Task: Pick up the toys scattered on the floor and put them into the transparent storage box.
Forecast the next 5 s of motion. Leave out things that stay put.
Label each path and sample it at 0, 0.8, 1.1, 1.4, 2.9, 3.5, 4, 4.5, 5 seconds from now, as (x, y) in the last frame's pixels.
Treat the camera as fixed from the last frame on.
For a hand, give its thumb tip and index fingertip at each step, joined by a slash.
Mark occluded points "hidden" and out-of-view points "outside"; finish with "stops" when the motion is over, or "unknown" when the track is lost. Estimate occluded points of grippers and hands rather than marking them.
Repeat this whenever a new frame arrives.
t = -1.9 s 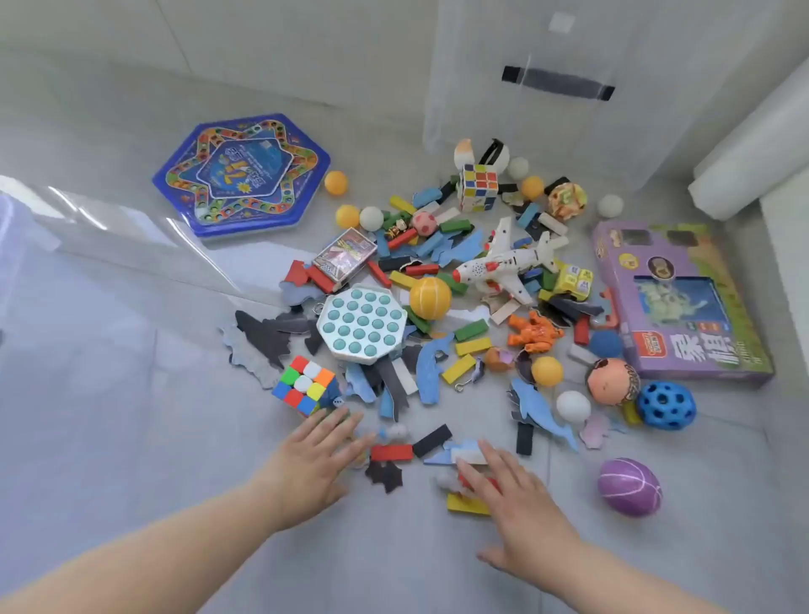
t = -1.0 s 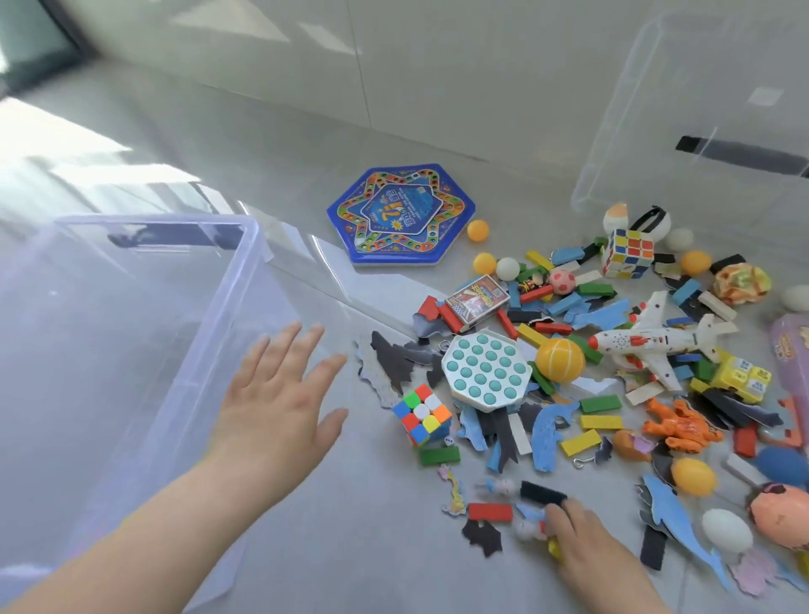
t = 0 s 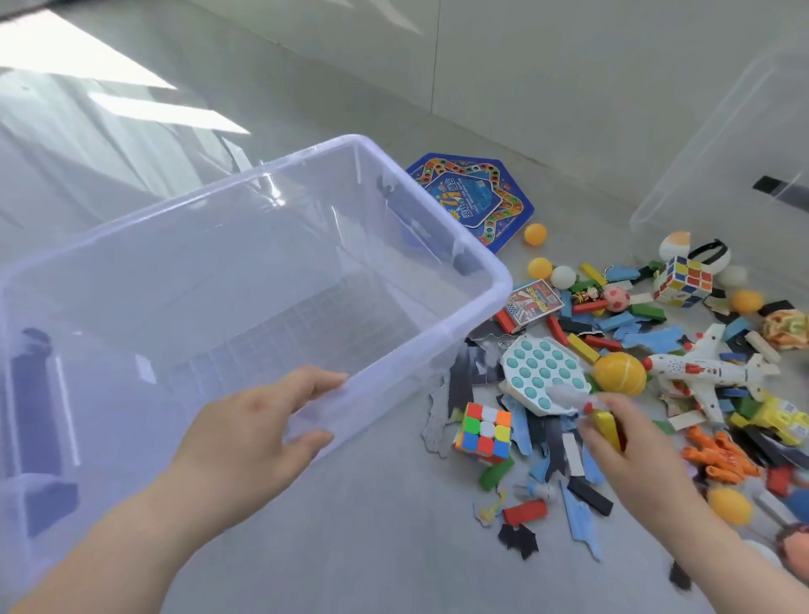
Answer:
transparent storage box: (240, 329) (281, 304) stops
stickerless Rubik's cube: (484, 432) (484, 432) (484, 432) (493, 453) (268, 379) (300, 422) stops
red block: (589, 408) (370, 299) stops
yellow block: (607, 429) (430, 417) (377, 414) stops
small white bowling pin: (566, 398) (292, 354) stops
dark whale puzzle pieces: (455, 386) (455, 386) (455, 386) (455, 386) (455, 386) (455, 386) (476, 420) (514, 436) (514, 447)
bunch of sea-animal puzzle pieces: (599, 446) (599, 446) (599, 446) (599, 446) (599, 446) (599, 446) (602, 433) (600, 425) (600, 452)
left hand: (333, 428)/(365, 386) (435, 508)/(442, 518) (503, 512)/(531, 436) (479, 467)/(508, 407) (275, 388)/(278, 361) (514, 522)/(521, 508) (482, 451)/(449, 395) (502, 440)/(502, 391) (487, 445)/(497, 440)
right hand: (571, 412)/(564, 401) (489, 312)/(464, 295) (559, 523)/(570, 448) (509, 613)/(517, 497) (371, 332)/(383, 319) (599, 457)/(628, 408) (530, 459)/(577, 403) (586, 496)/(590, 451) (611, 475)/(618, 456)

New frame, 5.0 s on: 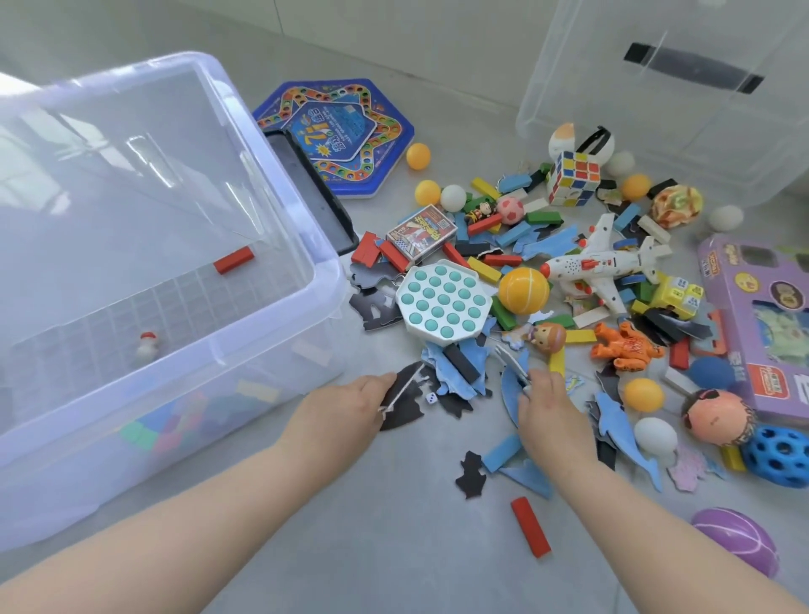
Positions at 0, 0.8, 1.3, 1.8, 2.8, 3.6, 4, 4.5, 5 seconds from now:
red block: (530, 527) (530, 527) hidden hidden (528, 522) (523, 463) (555, 479) (547, 471) (518, 434)
dark whale puzzle pieces: (402, 396) (108, 265) (153, 362) (220, 360) hidden hidden hidden hidden hidden
bunch of sea-animal puzzle pieces: (512, 373) (522, 318) (119, 220) (235, 324) (252, 319) stops
small black puzzle piece: (470, 475) (470, 475) (470, 475) (470, 475) (470, 475) (470, 475) (474, 499) (472, 495) hidden
left hand: (377, 401)/(396, 391) (90, 241)/(98, 227) (164, 335)/(173, 326) (221, 372)/(248, 342) (425, 428)/(442, 386) (426, 436)/(417, 444) (480, 486)/(462, 477) (464, 493)/(475, 485) (479, 444)/(475, 434)
right hand: (524, 394)/(531, 372) (515, 358)/(521, 355) (172, 255)/(183, 246) (258, 306)/(264, 319) (514, 533)/(530, 508) (536, 456)/(531, 436) (576, 548)/(569, 495) (568, 461)/(550, 425) (558, 485)/(540, 452)

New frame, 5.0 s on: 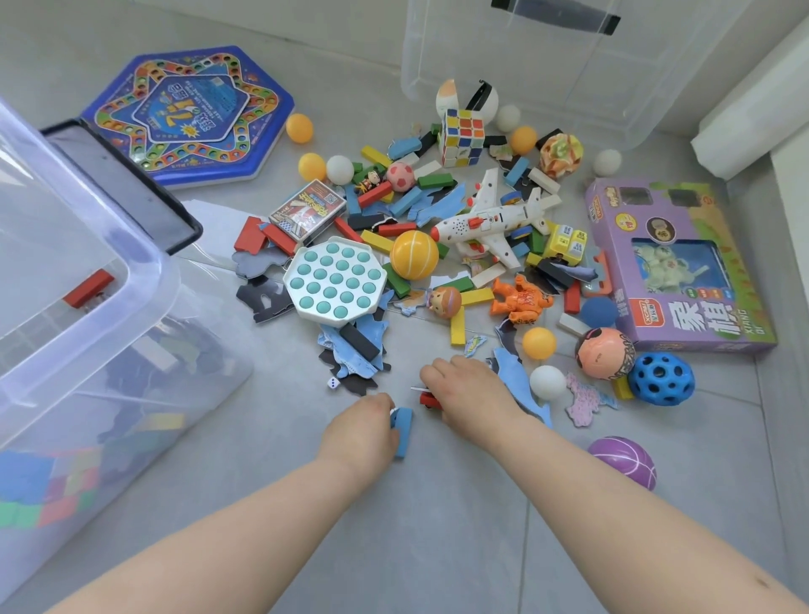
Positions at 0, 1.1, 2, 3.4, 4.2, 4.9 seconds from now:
peach ball with lettering: (604, 353) hidden hidden (607, 360) (354, 100) (34, 410)
blue ball with holes: (661, 379) hidden hidden (645, 380) (589, 275) (125, 323)
purple ball: (623, 462) hidden hidden hidden (582, 356) (204, 366)
red block: (430, 401) (63, 52) (97, 403) hidden hidden hidden
light blue block: (402, 433) outside hidden hidden hidden hidden
left hand: (385, 419)/(384, 409) outside (16, 330)/(38, 347) (604, 357)/(627, 320) (394, 224)/(405, 13) (51, 419)/(27, 363)
right hand: (467, 443)/(446, 416) (56, 98)/(11, 48) (52, 262)/(6, 264) (638, 399)/(681, 341) (531, 311)/(634, 227) (37, 356)/(64, 283)

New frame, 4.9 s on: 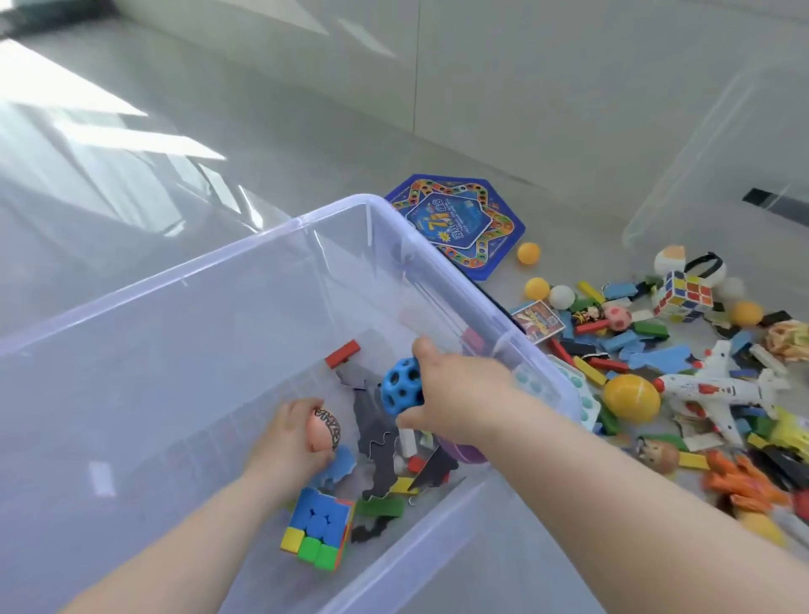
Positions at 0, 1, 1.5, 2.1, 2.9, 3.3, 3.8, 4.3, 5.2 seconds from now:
peach ball with lettering: (320, 430) (313, 398) stops
blue ball with holes: (406, 387) (381, 358) stops
purple ball: (465, 448) (431, 442) (415, 439) stops
yellow striped ball: (631, 398) (631, 398) (631, 398) (631, 413) (416, 383) (334, 448) (317, 441) (302, 434) (302, 434)
orange ping-pong ball: (762, 528) (762, 528) (738, 550) (770, 587) (706, 475) (395, 389) (437, 491) stops
white ping-pong ball: hidden outside hidden hidden (730, 561) (423, 454) (392, 512) stops
blue dolphin puzzle piece: (771, 593) (771, 593) (771, 593) (771, 593) (771, 593) (771, 593) (771, 593) (771, 593) (731, 559)
left hand: (329, 443)/(321, 390) outside/(803, 532) (691, 441)/(682, 379) (650, 438)/(635, 389) (457, 436)/(498, 376) (357, 465)/(350, 402) (427, 399)/(443, 389) outside (564, 510)/(544, 472)
right hand: (394, 408)/(411, 356) (787, 574)/(803, 523) (719, 599)/(744, 565) (776, 600)/(778, 594) (708, 461)/(699, 453) (382, 391)/(381, 377) (572, 456)/(508, 422) (725, 613)/(768, 567) (694, 565)/(738, 544)

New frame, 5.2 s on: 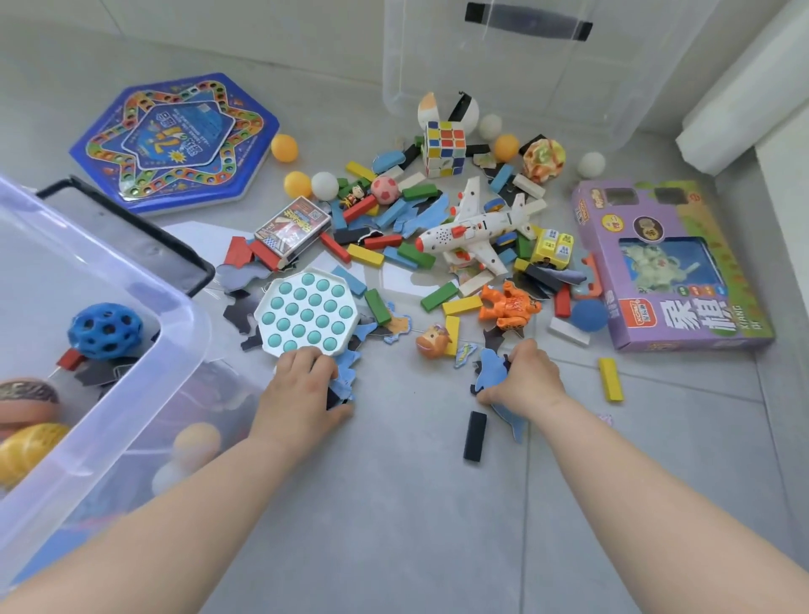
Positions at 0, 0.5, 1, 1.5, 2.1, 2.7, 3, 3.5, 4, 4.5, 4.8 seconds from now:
transparent storage box: (82, 373) (82, 373) (82, 373) (82, 373) (82, 373) (82, 373) outside (41, 364) (205, 340) stops
blue dolphin puzzle piece: (494, 377) (504, 377) (474, 417) (464, 411) (224, 199) hidden hidden hidden (133, 386) stops
yellow block: (611, 380) (611, 380) (611, 380) (611, 380) (611, 380) (611, 380) (611, 380) (611, 380) (611, 380) (605, 366) (593, 367)
pink puzzle piece: hidden hidden (597, 446) (597, 446) (597, 446) (597, 446) (597, 446) (597, 446) (583, 431) (601, 377) (607, 367)
black block: hidden hidden (326, 408) (216, 366) outside hidden hidden hidden hidden hidden hidden
black block: (474, 436) (474, 436) (467, 449) (458, 434) (167, 282) hidden hidden hidden hidden hidden hidden
left hand: (350, 399)/(329, 371) (284, 434)/(327, 389) (305, 453)/(315, 401) (312, 341)/(259, 344) outside outside (70, 457)/(112, 393) (172, 293)/(125, 221) (395, 370)/(398, 334) (451, 347)/(443, 313) (427, 342)/(431, 320)
right hand: (474, 394)/(512, 360) (483, 388)/(490, 372) (463, 437)/(479, 447) (454, 429)/(456, 421) (44, 248)/(48, 142) outside (479, 297)/(458, 289) (586, 454)/(624, 419) (566, 439)/(587, 437) (583, 374)/(583, 380) (590, 367)/(600, 367)

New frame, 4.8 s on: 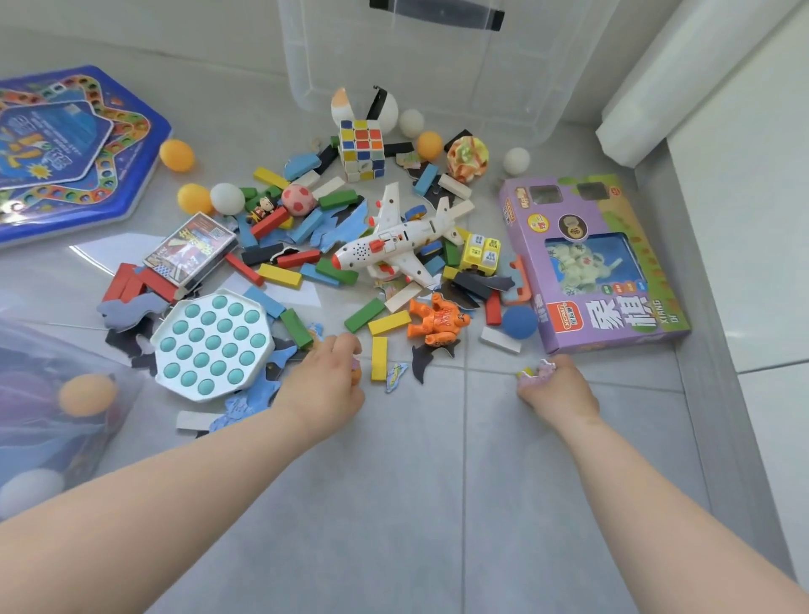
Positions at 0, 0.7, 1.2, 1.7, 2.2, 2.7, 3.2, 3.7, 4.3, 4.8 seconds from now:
small blue ball: (520, 322) (520, 322) (518, 310) (519, 314) (520, 340) (302, 329) outside outside outside outside
small doll head toy: (354, 370) hidden hidden hidden hidden hidden outside outside hidden hidden
white and teal pop-it toy: (212, 344) (212, 344) (212, 344) (212, 344) (212, 344) (212, 344) (212, 344) (212, 344) (212, 344) (254, 356)
yellow block: (528, 372) (491, 350) (496, 333) (495, 332) (491, 353) (165, 206) outside hidden hidden hidden
yellow block: (379, 358) (387, 355) (391, 365) (376, 398) (330, 375) outside outside hidden hidden hidden
pink puzzle piece: (541, 372) (489, 359) (499, 338) (501, 339) (500, 363) (183, 226) outside hidden hidden hidden
left hand: (350, 370)/(355, 344) (404, 363)/(379, 314) (395, 374)/(378, 347) (367, 394)/(368, 381) (336, 382)/(333, 371) outside outside outside (201, 393)/(213, 358) (235, 360)/(169, 335)
right hand: (525, 374)/(535, 372) (490, 346)/(493, 333) (490, 330)/(490, 324) (487, 327)/(488, 320) (491, 364)/(485, 356) (100, 234)/(94, 221) outside outside (288, 355)/(298, 337) (298, 346)/(301, 306)

